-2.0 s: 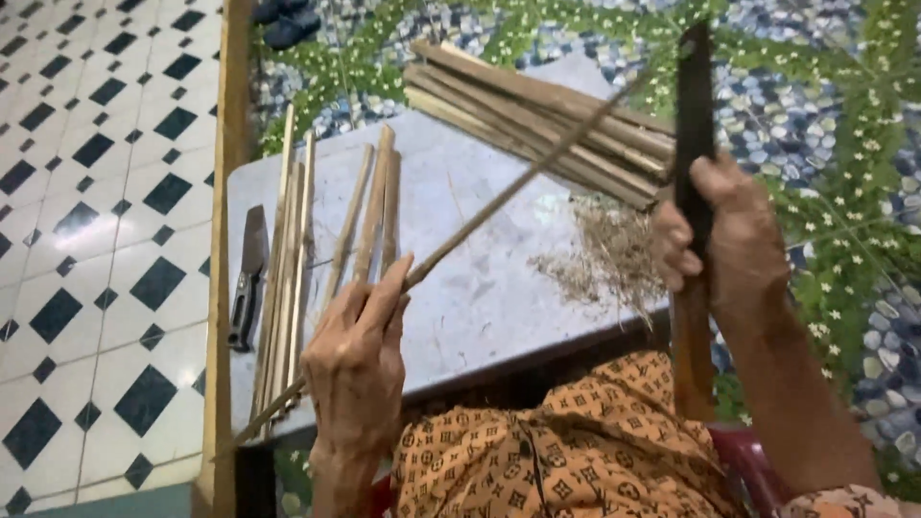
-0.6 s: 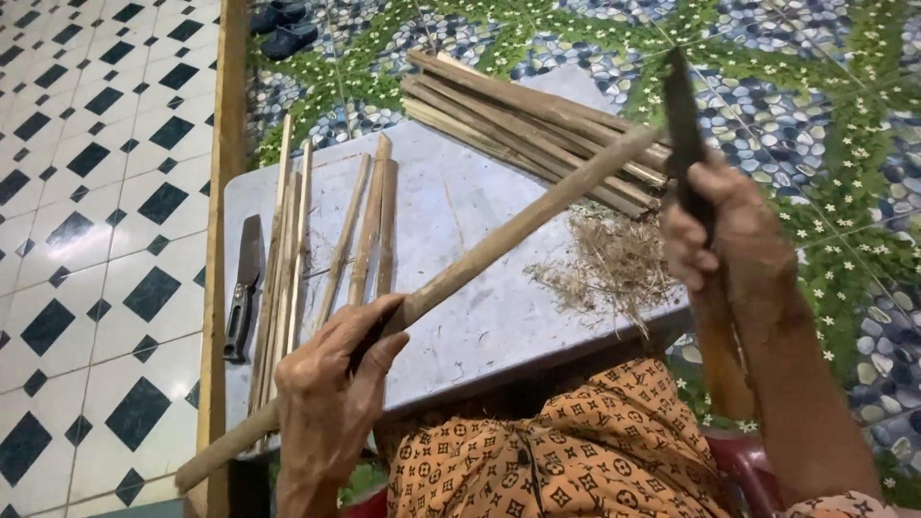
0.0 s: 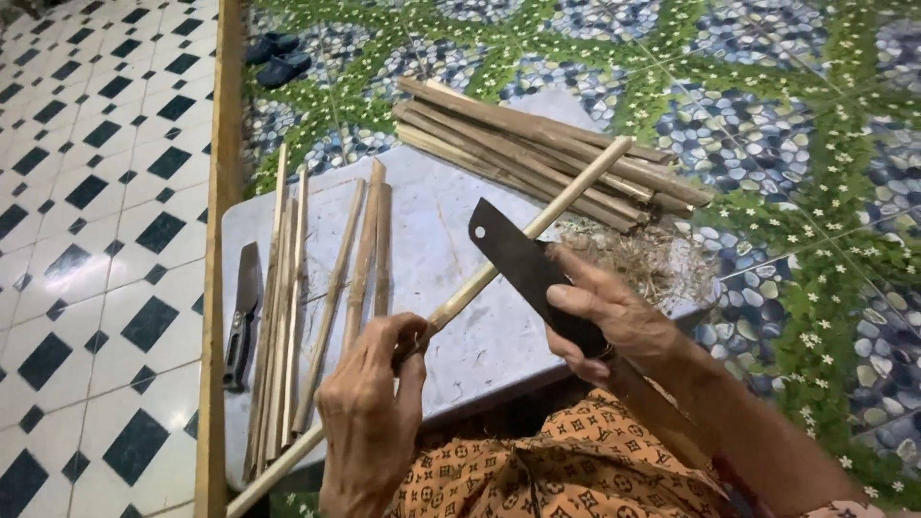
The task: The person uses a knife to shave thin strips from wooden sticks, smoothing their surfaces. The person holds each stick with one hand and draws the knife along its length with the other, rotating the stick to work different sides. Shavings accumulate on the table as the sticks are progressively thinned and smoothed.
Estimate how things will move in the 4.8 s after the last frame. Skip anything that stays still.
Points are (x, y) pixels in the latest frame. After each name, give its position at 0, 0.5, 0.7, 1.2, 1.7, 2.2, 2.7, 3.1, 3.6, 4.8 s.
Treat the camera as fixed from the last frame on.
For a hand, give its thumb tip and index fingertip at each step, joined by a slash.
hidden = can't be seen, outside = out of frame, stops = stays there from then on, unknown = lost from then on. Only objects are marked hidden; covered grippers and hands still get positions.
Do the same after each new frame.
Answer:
long split bamboo stick: (435, 321) (443, 317) (472, 336) (483, 332) (480, 335) (410, 297) (443, 312) (383, 252) (357, 269) (494, 326)
large dark knife with wooden handle: (583, 331) (578, 340) (597, 351) (587, 395) (607, 354) (593, 353) (613, 345) (582, 360) (584, 354) (574, 405)
left hand: (415, 351)/(415, 326) (432, 348)/(425, 308) (468, 360)/(462, 322) (483, 353)/(481, 326) (481, 357)/(476, 322) (408, 332)/(394, 287) (437, 334)/(427, 286) (390, 322)/(370, 278) (365, 324)/(350, 279) (483, 346)/(490, 324)
right hand: (552, 295)/(519, 269) (548, 299)/(521, 255) (571, 312)/(537, 269) (553, 366)/(511, 318) (582, 318)/(546, 279) (590, 291)/(576, 266) (598, 299)/(564, 307) (572, 321)/(546, 287) (575, 322)/(544, 283) (559, 388)/(528, 388)

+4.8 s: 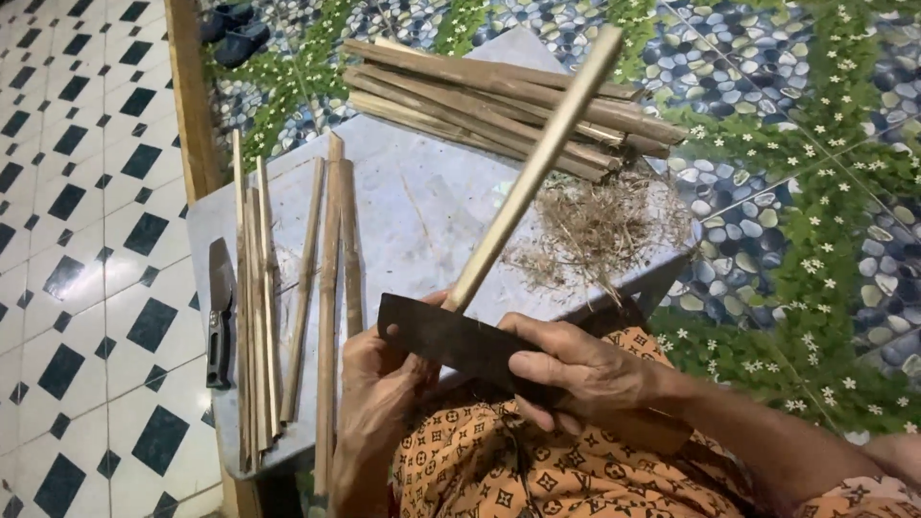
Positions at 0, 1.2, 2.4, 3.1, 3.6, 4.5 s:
long split bamboo stick: (452, 305) (458, 315) (429, 336) (407, 328) (384, 342) (385, 326)
large dark knife with wooden handle: (535, 378) (561, 327) (592, 309) (533, 346) (618, 251) (515, 346)
left hand: (441, 328)/(449, 302) (453, 340)/(448, 299) (410, 362)/(423, 323) (397, 355)/(390, 312) (375, 364)/(381, 328) (378, 345)/(373, 324)
right hand: (517, 365)/(490, 365) (541, 303)/(501, 259) (576, 291)/(547, 253) (514, 328)/(481, 269) (598, 225)/(567, 171) (491, 326)/(453, 272)

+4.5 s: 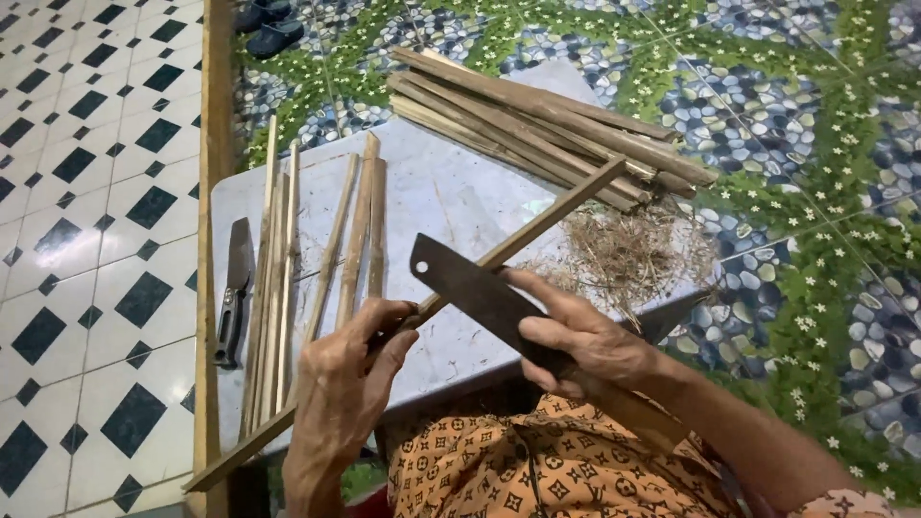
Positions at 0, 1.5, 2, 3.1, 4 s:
long split bamboo stick: (417, 317) (444, 307) (440, 310) (422, 326) (421, 304)
large dark knife with wooden handle: (547, 350) (557, 363) (603, 307) (641, 272) (548, 352)
left hand: (409, 334)/(406, 313) (432, 327)/(429, 302) (437, 330)/(433, 306) (426, 338)/(427, 313) (415, 321)/(410, 299)
right hand: (528, 327)/(491, 272) (542, 332)/(504, 292) (593, 275)/(559, 232) (630, 235)/(622, 172) (528, 325)/(491, 269)

